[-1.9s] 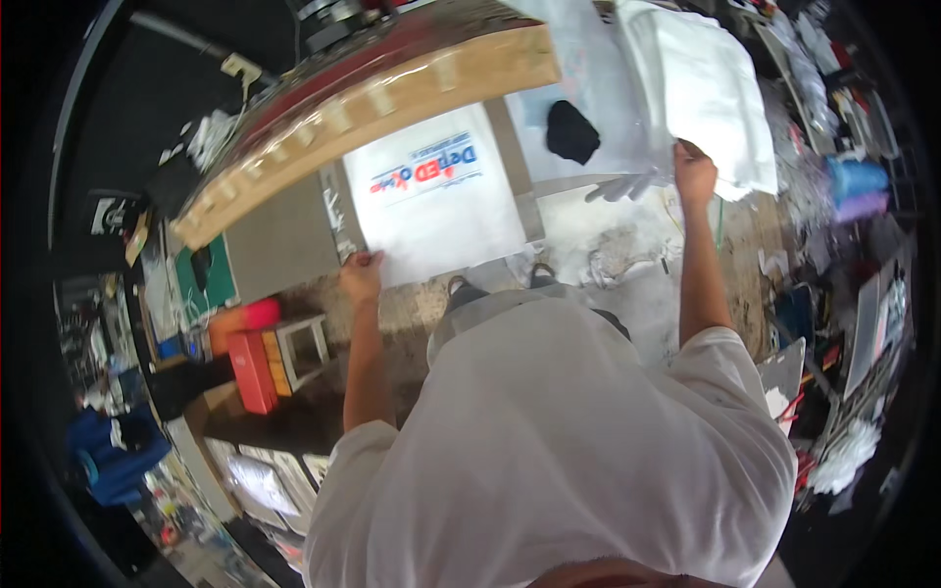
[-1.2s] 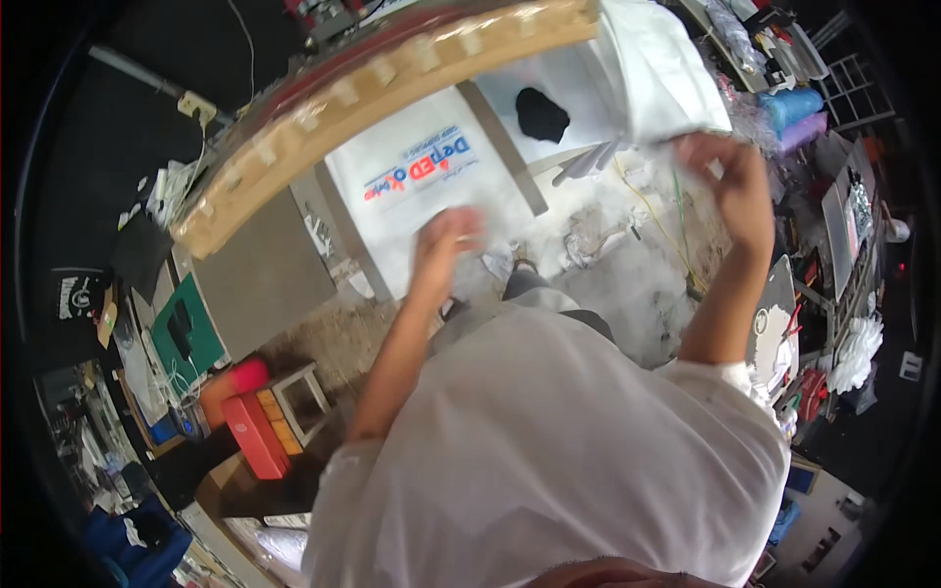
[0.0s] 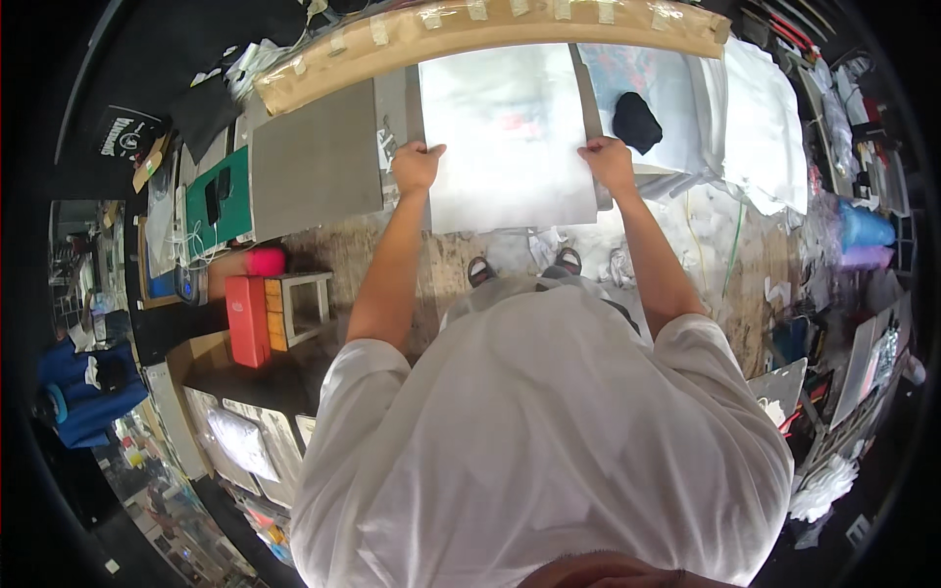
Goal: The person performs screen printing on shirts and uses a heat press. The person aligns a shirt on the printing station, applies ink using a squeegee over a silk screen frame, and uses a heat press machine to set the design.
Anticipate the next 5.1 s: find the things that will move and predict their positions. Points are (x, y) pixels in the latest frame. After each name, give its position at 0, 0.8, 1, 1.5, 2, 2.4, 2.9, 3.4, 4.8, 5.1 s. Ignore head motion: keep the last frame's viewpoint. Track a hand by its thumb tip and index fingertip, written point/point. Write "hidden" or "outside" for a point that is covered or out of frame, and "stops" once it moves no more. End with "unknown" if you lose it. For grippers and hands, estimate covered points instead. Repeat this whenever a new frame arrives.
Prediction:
red heat press lid with lever handle: (485, 18) (485, 18) (485, 18) (485, 18) (485, 18) (485, 18) (485, 18) (485, 18) (490, 93) (499, 56)
left hand: (443, 146)/(426, 157) (529, 187)/(507, 147) (522, 193)/(506, 149) (531, 192)/(505, 152) (518, 190)/(503, 150) (505, 237)/(500, 185) (508, 185)/(481, 145) (505, 185)/(484, 151) outside (553, 203)/(530, 117)
right hand: (579, 149)/(590, 146) (637, 95)/(651, 102) (628, 93)/(656, 99) (653, 75)/(655, 79) (507, 146)/(496, 121) (503, 155)/(499, 127) (520, 170)/(538, 134) (529, 170)/(545, 143) outside (510, 193)/(503, 143)

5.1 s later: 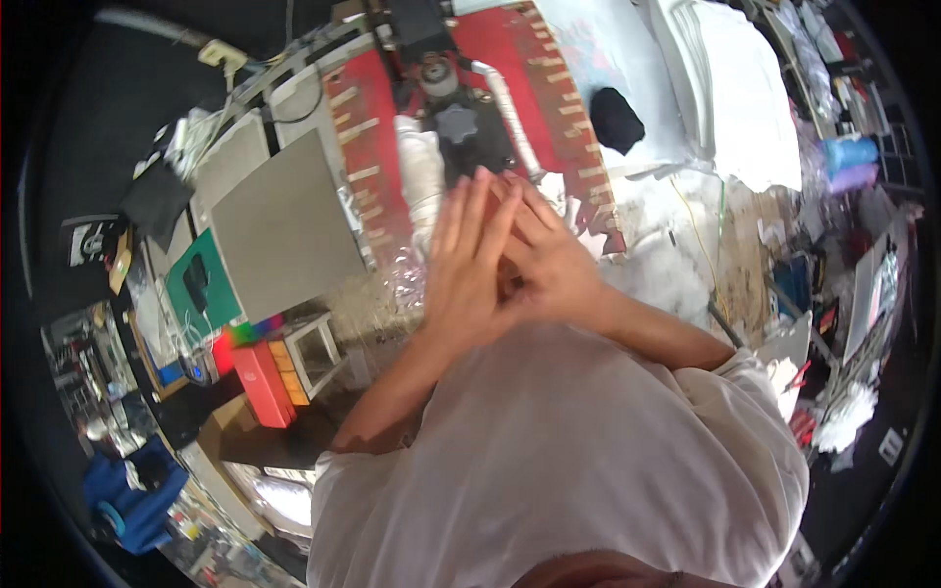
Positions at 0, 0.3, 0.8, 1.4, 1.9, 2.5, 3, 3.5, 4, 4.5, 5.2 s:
red heat press lid with lever handle: (463, 140) (472, 135) (472, 159) (464, 168) (474, 186) (462, 143) (463, 132) (468, 152) (463, 149) (481, 153) (481, 145)
left hand: (553, 287)/(510, 187) (530, 237)/(493, 174) (520, 223)/(489, 181) (512, 245)/(497, 231) (510, 233)/(494, 224) (529, 235)/(514, 213) (546, 241)/(520, 212) (538, 230)/(511, 209) outside/(586, 555) outside (453, 90)/(410, 108)
right hand: (502, 271)/(484, 219) (489, 239)/(488, 182) (483, 230)/(480, 185) (504, 238)/(508, 228) (496, 241)/(500, 229) (520, 246)/(522, 238) (508, 239)/(509, 229) (500, 229)/(501, 215) (486, 231)/(498, 229) (486, 229)/(495, 228) (478, 255)/(490, 229)

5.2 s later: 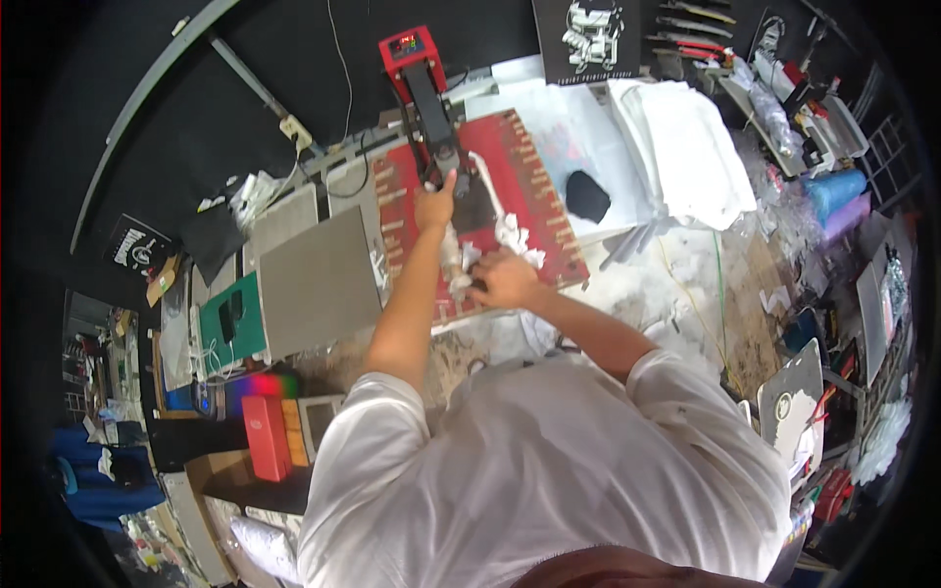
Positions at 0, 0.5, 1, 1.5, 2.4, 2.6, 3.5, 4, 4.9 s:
red heat press lid with lever handle: (473, 213) (480, 204) (476, 204) (479, 189) (428, 151) stops
black cloth wad: (587, 196) (587, 196) (587, 196) (587, 196) (586, 192) (567, 195) (514, 222) (477, 241) (446, 209)
left hand: (454, 173)/(426, 191) (459, 177)/(455, 186) (446, 176)/(442, 189) (411, 190)/(400, 181) (422, 409)/(445, 370) (506, 380)/(506, 360) (499, 340)/(487, 295) (490, 344)/(480, 301) (426, 316)/(421, 309)
right hand: (469, 293)/(480, 276) (469, 306)/(488, 285) (459, 303)/(480, 285) (487, 216)/(497, 217) (583, 186)/(592, 174) (560, 204)/(574, 176) (442, 261)/(435, 236) (470, 239)/(467, 227) (448, 223)/(442, 212)

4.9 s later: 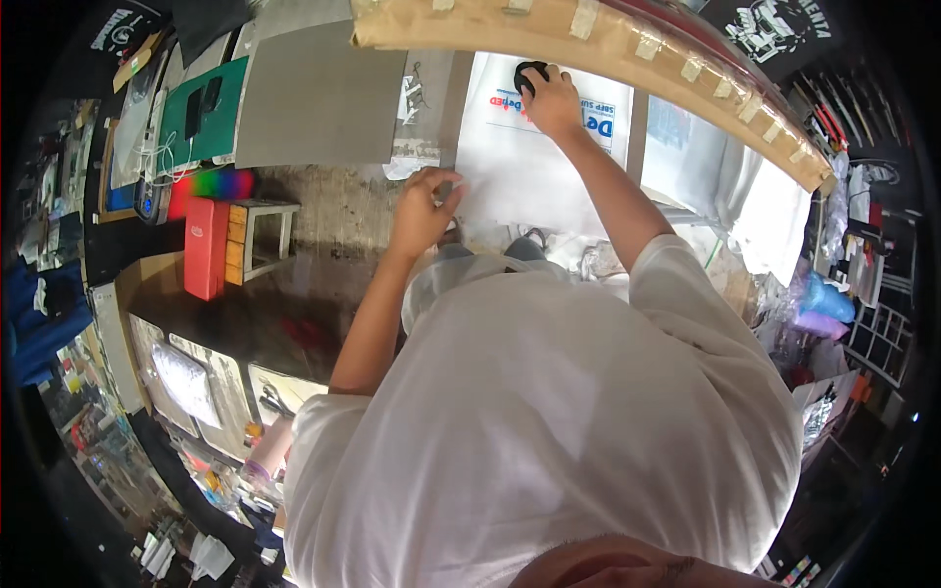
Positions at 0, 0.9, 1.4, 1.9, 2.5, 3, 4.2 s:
black cloth wad: (531, 76) (594, 120) (591, 114) (496, 92) (514, 119) (676, 220) (654, 162)
left hand: (461, 192)/(456, 180) (487, 168)/(466, 136) (464, 163)/(455, 144) (468, 147)/(470, 128) (481, 149)/(474, 132) (462, 195)/(442, 190) (564, 135)/(543, 93)
right hand: (527, 93)/(527, 79) (581, 136)/(582, 121) (578, 127)/(579, 115) (493, 105)/(491, 89) (501, 137)/(510, 113) (693, 197)/(685, 199) (620, 190)/(634, 185)

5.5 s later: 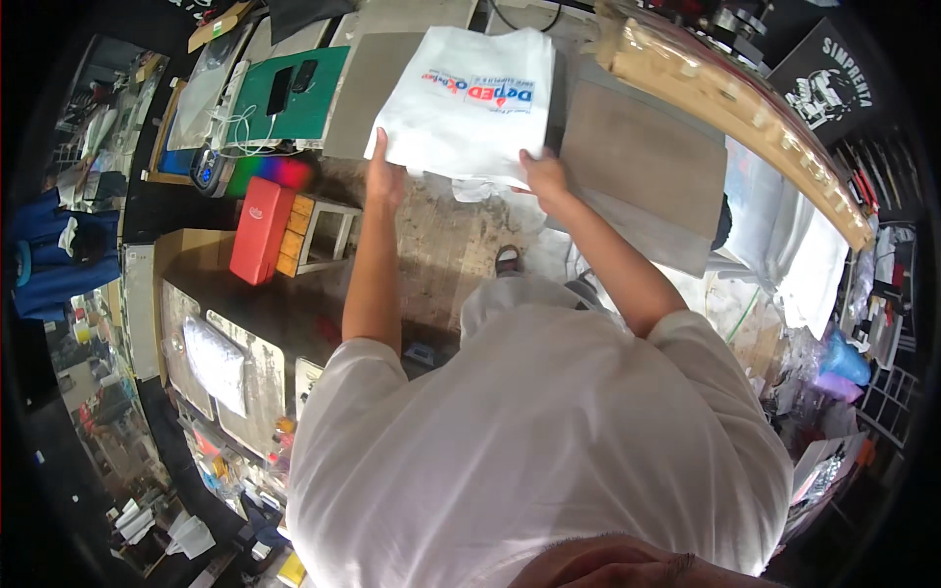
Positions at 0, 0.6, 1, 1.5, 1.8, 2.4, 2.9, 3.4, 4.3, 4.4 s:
white tote bag: (468, 106) (457, 120) (461, 115) (508, 131) stops
white tote bag: hidden hidden hidden (828, 263) (827, 264) (786, 266) (640, 189) (644, 179) stops
left hand: (393, 133)/(398, 128) (448, 198)/(445, 200) (426, 180)/(419, 182) (403, 178)/(390, 197) (462, 195)/(451, 191) (734, 242)/(723, 246) (578, 154)/(561, 147) (565, 199)/(547, 192) (660, 193)/(662, 171) (662, 192)/(663, 170)
right hand: (521, 151)/(529, 153) (482, 198)/(494, 206) (549, 295)/(548, 297) (778, 266)/(792, 270) (776, 256)/(781, 254) (708, 297)/(702, 289) (698, 248)/(703, 247) (680, 235)/(683, 235) (720, 200)/(723, 205) (724, 196)/(728, 202)

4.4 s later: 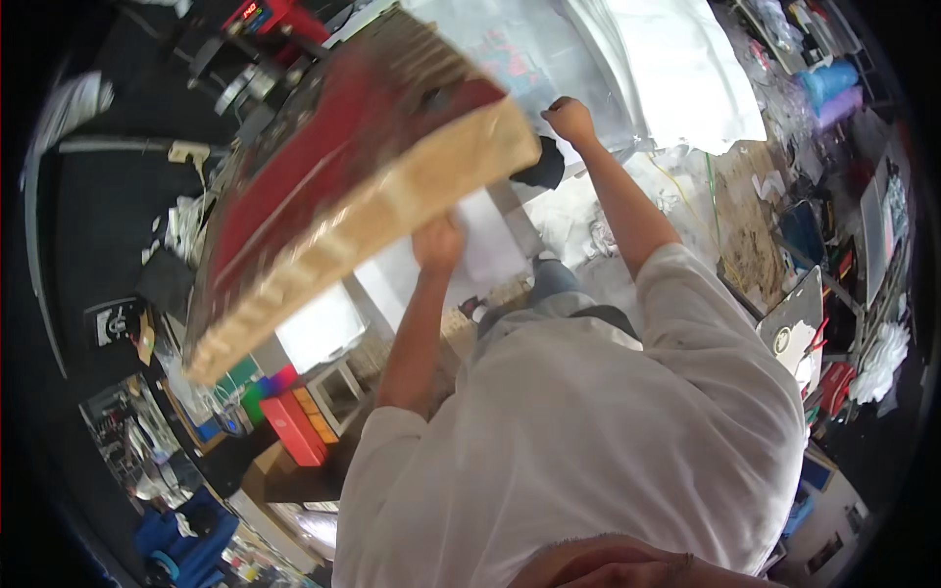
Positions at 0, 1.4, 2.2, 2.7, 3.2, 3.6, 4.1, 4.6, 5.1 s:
red heat press lid with lever handle: (338, 169) (338, 169) (338, 169) (338, 169) (338, 169) (338, 169) (338, 169) (338, 169) (279, 270)
left hand: (450, 211)/(435, 189) (443, 268)/(414, 244) unknown
right hand: (535, 118)/(549, 114) (473, 192)/(457, 194) (450, 242)/(452, 198) stops

